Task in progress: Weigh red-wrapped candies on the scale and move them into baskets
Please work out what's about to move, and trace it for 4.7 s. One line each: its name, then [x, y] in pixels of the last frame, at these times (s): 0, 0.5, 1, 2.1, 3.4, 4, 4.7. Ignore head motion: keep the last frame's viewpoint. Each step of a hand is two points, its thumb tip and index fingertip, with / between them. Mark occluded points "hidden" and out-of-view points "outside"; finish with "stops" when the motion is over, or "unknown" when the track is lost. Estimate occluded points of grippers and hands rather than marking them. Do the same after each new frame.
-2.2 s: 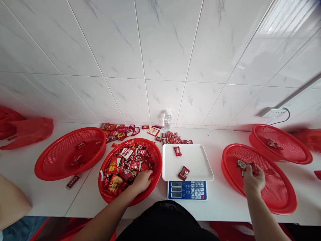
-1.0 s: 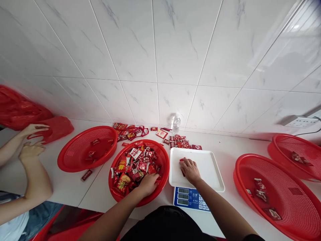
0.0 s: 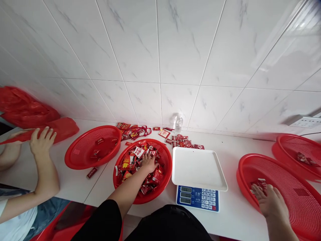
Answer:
red and yellow candy packets: hidden hidden hidden [158, 168] [189, 168] stops
left hand: [159, 164]/[155, 156] [162, 177]/[160, 169] [155, 160]/[155, 159] [160, 157]/[163, 161] [164, 170]/[161, 157] [163, 170]/[163, 163] [177, 179]/[176, 176]
right hand: [262, 182]/[269, 183] [218, 173]/[221, 167] [209, 175]/[210, 169] [195, 180]/[193, 173] [195, 180]/[195, 175] [193, 182]/[191, 178] [181, 182]/[179, 174]

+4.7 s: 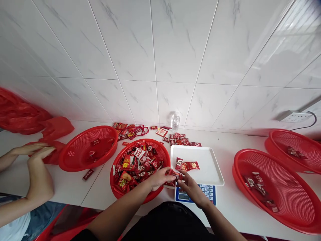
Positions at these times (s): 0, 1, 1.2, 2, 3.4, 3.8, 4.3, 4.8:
red and white candy packet: [173, 175] [190, 175] [194, 173] stops
left hand: [175, 177]/[174, 174] [184, 175]/[186, 168] [186, 172]/[186, 164] [158, 168]/[159, 163] [157, 161]/[156, 160] [164, 173]/[165, 162] [156, 163]/[156, 157] [150, 156]/[149, 155]
right hand: [179, 180]/[177, 172] [189, 178]/[192, 170] [193, 178]/[196, 168] [183, 154]/[184, 149] [189, 183]/[187, 177] [190, 185]/[188, 179] [189, 187]/[186, 181] [185, 186]/[182, 179]

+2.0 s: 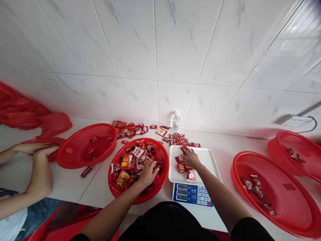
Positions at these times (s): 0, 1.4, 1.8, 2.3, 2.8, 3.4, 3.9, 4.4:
red and yellow candy packets: [182, 166] [182, 166] [182, 166] [182, 166] [182, 166] [182, 166] [182, 166] [202, 161]
bunch of red-wrapped candies: hidden hidden hidden [151, 158] [146, 161] [175, 183] [194, 185] [214, 194]
left hand: [157, 168]/[157, 163] [156, 160]/[155, 160] [163, 173]/[164, 162] [155, 163]/[155, 157] [149, 156]/[148, 154] [179, 184]/[178, 176] [200, 198]/[196, 168] [198, 172]/[193, 156]
right hand: [182, 155]/[183, 149] [187, 184]/[185, 177] [188, 186]/[186, 180] [187, 188]/[184, 181] [183, 187]/[181, 180] [183, 179]/[176, 176] [193, 181]/[190, 178] [214, 186]/[211, 184]

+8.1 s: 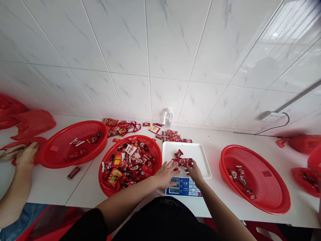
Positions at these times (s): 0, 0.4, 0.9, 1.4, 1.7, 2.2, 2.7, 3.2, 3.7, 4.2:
bunch of red-wrapped candies: [182, 161] [175, 162] stops
small red candy: hidden hidden hidden hidden hidden hidden [149, 147] [167, 156] [165, 156] [166, 153]
left hand: [176, 185]/[180, 172] [170, 171]/[172, 164] [153, 171]/[150, 159] unknown
right hand: [186, 164]/[189, 158] [188, 164]/[187, 161] [185, 168]/[183, 164] [186, 173]/[184, 170] [185, 174]/[183, 171] [184, 175]/[182, 171] [184, 176]/[182, 172] [185, 177]/[183, 173] [175, 177]/[172, 174] [170, 176]/[168, 175]

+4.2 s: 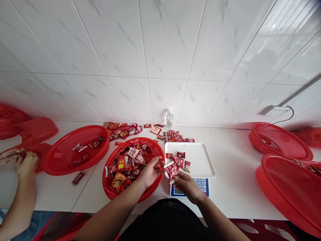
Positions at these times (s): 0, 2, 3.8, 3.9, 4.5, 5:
red and white wrapped candies: [160, 165] [155, 171] [155, 176] [159, 175] [185, 175] [180, 164]
left hand: [160, 160]/[162, 159] [161, 168]/[163, 170] [163, 173]/[163, 175] [167, 175]/[167, 175] [172, 172]/[172, 160] [152, 179]/[152, 163]

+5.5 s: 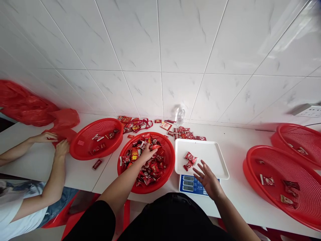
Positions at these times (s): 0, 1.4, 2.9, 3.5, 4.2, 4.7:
dark red wrapped candies: [153, 145] [176, 159] [183, 157] stops
red and white candy packet: hidden hidden [159, 156] [170, 151] [180, 154] [184, 154]
left hand: [157, 149]/[150, 143] [180, 149]/[179, 152] [159, 159]/[160, 153] [169, 149]/[171, 143] [184, 158]/[184, 154] [185, 163]/[188, 157]
right hand: [206, 165]/[202, 160] [205, 168]/[199, 165] [195, 176]/[192, 171] [197, 176]/[193, 171] [192, 169]/[191, 164] [197, 170]/[196, 163]

